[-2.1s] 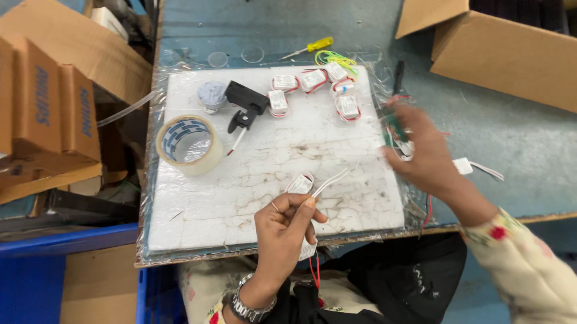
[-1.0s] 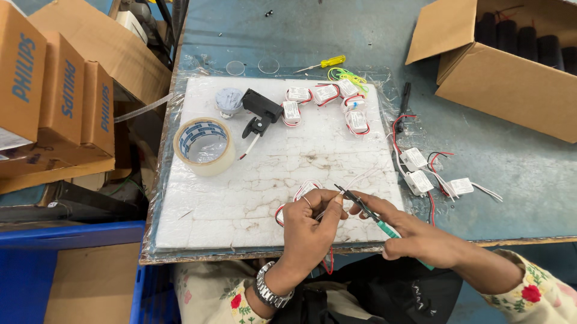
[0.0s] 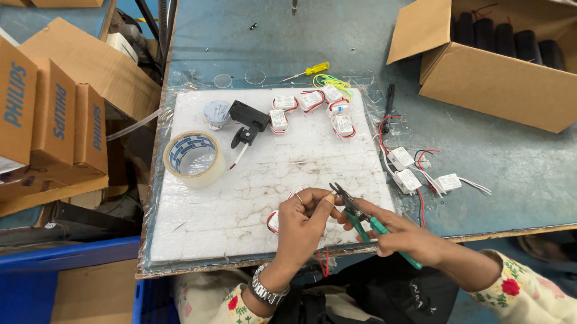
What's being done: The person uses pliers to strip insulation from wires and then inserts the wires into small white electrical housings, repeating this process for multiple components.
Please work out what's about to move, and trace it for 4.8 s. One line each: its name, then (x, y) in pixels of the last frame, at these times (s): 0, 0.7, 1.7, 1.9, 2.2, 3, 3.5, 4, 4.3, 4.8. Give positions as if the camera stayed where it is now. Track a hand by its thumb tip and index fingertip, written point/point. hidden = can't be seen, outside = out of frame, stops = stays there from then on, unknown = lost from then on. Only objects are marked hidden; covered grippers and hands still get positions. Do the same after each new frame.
green-handled wire stripper pliers: (359, 216) (426, 196) (371, 232) (354, 249) (339, 258) (338, 255) (345, 244) (339, 258) (337, 255) (336, 265)
small white LED driver with wires: (296, 198) (296, 198) (311, 199) (324, 210) (322, 216) (332, 212) (347, 207) (342, 218) (350, 219) (345, 225)
left hand: (331, 199)/(337, 202) (335, 147)/(329, 125) (303, 192)/(299, 191) (316, 201)/(314, 195) (325, 212)/(325, 204) (329, 190)/(330, 189) (295, 174)/(300, 170) (272, 156)/(277, 159) (287, 176)/(304, 174) (327, 206)/(330, 205)
right hand: (382, 249)/(343, 202) (439, 244)/(409, 178) (378, 262)/(348, 205) (370, 275)/(326, 227) (355, 280)/(312, 233) (346, 274)/(315, 226) (345, 264)/(329, 214) (336, 273)/(324, 226) (335, 266)/(331, 221) (334, 276)/(328, 229)

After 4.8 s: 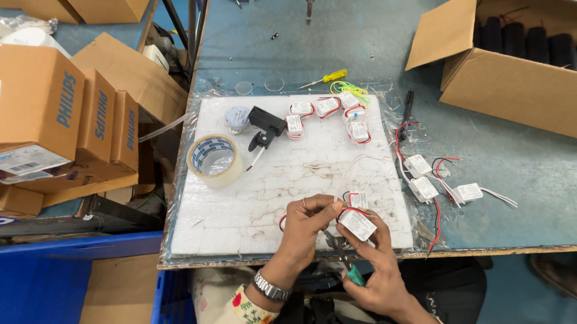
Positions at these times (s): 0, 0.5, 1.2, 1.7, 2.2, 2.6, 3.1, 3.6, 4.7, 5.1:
green-handled wire stripper pliers: (347, 263) (345, 269) (417, 256) (391, 212) (363, 156) (361, 151) stops
small white LED driver with wires: (357, 224) (353, 232) (343, 249) (335, 262) (335, 250) (345, 217) (343, 251) (364, 234) (356, 240) (347, 251)
left hand: (339, 206)/(343, 206) (323, 181)/(329, 181) (363, 210)/(363, 216) (365, 236)/(368, 240) (339, 206)/(341, 212) (327, 175)/(331, 175) (274, 137)/(274, 136) (351, 222)/(355, 213) (349, 219)/(354, 217) (355, 218)/(362, 223)
right hand: (346, 275)/(340, 228) (348, 286)/(335, 239) (425, 302)/(385, 239) (412, 247)/(365, 214) (366, 173)/(355, 133) (338, 230)/(330, 196) (331, 266)/(330, 246) (350, 242)/(351, 219) (343, 250)/(346, 226) (401, 220)/(395, 204)

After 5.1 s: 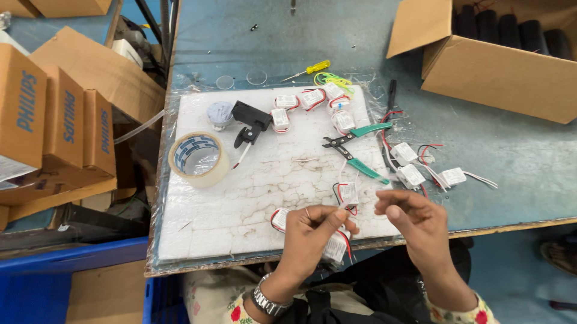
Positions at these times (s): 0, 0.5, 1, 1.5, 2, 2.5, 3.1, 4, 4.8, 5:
green-handled wire stripper pliers: (347, 146) (347, 146) (347, 146) (347, 146) (345, 149) (387, 196) (361, 204) (365, 208) (392, 180) (443, 174)
small white LED driver with wires: (335, 247) (337, 255) (335, 260) (320, 263) (304, 261) (298, 254) (305, 256) (306, 258) (291, 235) (302, 187)
left hand: (342, 213)/(350, 218) (350, 223)/(359, 222) (350, 219)/(353, 211) (331, 215)/(333, 220) (310, 210)/(314, 217) (304, 202)/(308, 203) (318, 206)/(320, 209) (317, 207)/(321, 208) (301, 186)/(305, 189) (332, 150)/(328, 157)
right hand: (388, 212)/(381, 197) (376, 178)/(371, 185) (364, 180)/(359, 188) (364, 129)/(363, 136) (374, 176)/(345, 129) (408, 229)/(368, 178) (394, 245)/(346, 185) (390, 241)/(341, 196) (414, 231)/(369, 172) (456, 233)/(413, 164)

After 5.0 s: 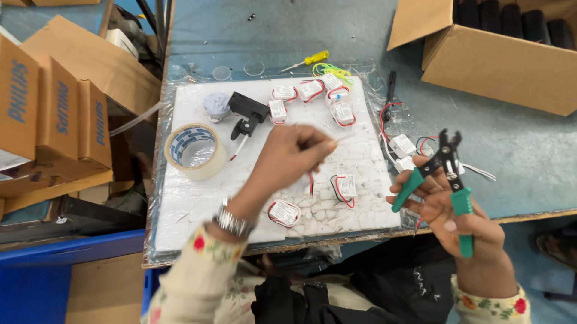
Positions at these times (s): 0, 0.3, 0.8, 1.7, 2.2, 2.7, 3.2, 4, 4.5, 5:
green-handled wire stripper pliers: (444, 169) (459, 185) (446, 193) (316, 152) stops
small white LED driver with wires: (302, 183) (315, 175) (336, 163) stops
small white LED driver with wires: (284, 212) (284, 212) (284, 212) (294, 223) (298, 225) (295, 240) (298, 238) (302, 255) (314, 258) (314, 261)
left hand: (331, 145)/(327, 152) (362, 150)/(361, 149) (286, 172)/(284, 163) (296, 234)/(292, 204) (302, 231)/(300, 205) (305, 242)/(305, 225) (305, 238)/(309, 219) (301, 252)/(314, 236) (322, 262)/(327, 248) (322, 272)/(327, 253)
right hand: (457, 228)/(413, 159) (465, 238)/(431, 175) (453, 247)/(419, 181) (306, 228)/(303, 209) (317, 231)/(314, 203) (345, 204)/(334, 195) (340, 210)/(333, 195) (344, 190)/(335, 176) (329, 219)/(330, 218) (354, 194)/(350, 209)

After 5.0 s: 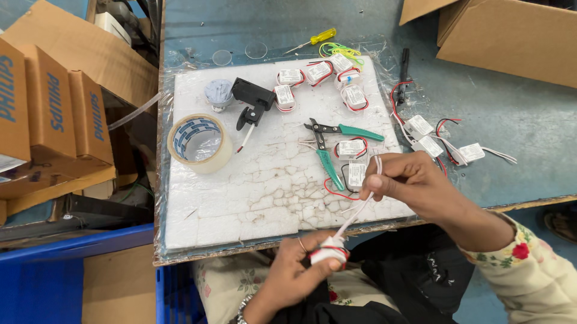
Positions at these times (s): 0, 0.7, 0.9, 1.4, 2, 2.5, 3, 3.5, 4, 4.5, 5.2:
green-handled wire stripper pliers: (329, 138) (329, 138) (329, 138) (329, 138) (329, 138) (329, 138) (329, 138) (321, 136) (384, 189) (353, 208) (352, 207)
small white LED driver with wires: (329, 253) (327, 248) (331, 247) (338, 247) (327, 233) (320, 238) (314, 243) (306, 240) hidden hidden hidden
left hand: (338, 264)/(341, 243) (337, 253)/(337, 241) (340, 253)/(341, 241) (347, 252)/(347, 237) (331, 203)/(334, 188) (324, 194)/(330, 191) (310, 204)/(318, 202) (305, 202)/(313, 201) (308, 200)/(314, 198) (315, 199)/(322, 200) (315, 201)/(321, 196)
right hand: (371, 183)/(366, 198) (355, 164)/(345, 176) (354, 160)/(343, 166) (339, 152)/(325, 161) (332, 154)/(318, 159) (338, 158)/(321, 164) (361, 127)/(353, 111) (330, 167)/(327, 116) (405, 221)/(359, 170) (386, 244)/(334, 186) (388, 240)/(332, 185)

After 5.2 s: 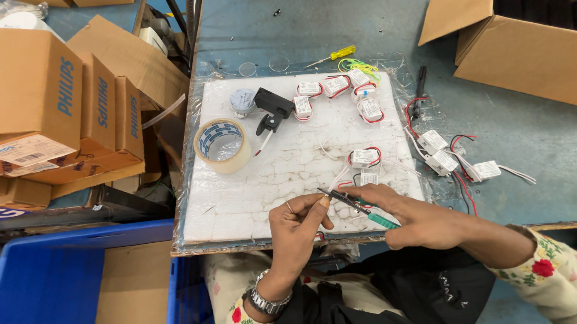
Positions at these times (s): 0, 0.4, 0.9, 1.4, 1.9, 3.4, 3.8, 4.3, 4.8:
green-handled wire stripper pliers: (361, 210) (357, 205) (357, 203) (424, 165) (404, 158) stops
small white LED driver with wires: hidden hidden hidden (308, 216) (312, 209) (322, 209) (319, 218) (326, 216) (325, 213)
left hand: (325, 203)/(331, 199) (322, 202)/(328, 198) (318, 196)/(324, 193) (270, 169)/(278, 172) (277, 165)/(285, 167) (328, 221)/(331, 192) (329, 228)/(332, 207) (353, 219)/(356, 212) (345, 222)/(349, 202)
right hand: (395, 245)/(343, 189) (386, 239)/(348, 193) (378, 234)/(343, 192) (415, 195)/(423, 143) (341, 209)/(341, 190) (388, 220)/(391, 216) (384, 208)/(389, 209) (379, 211)/(381, 207) (363, 215)/(372, 215)

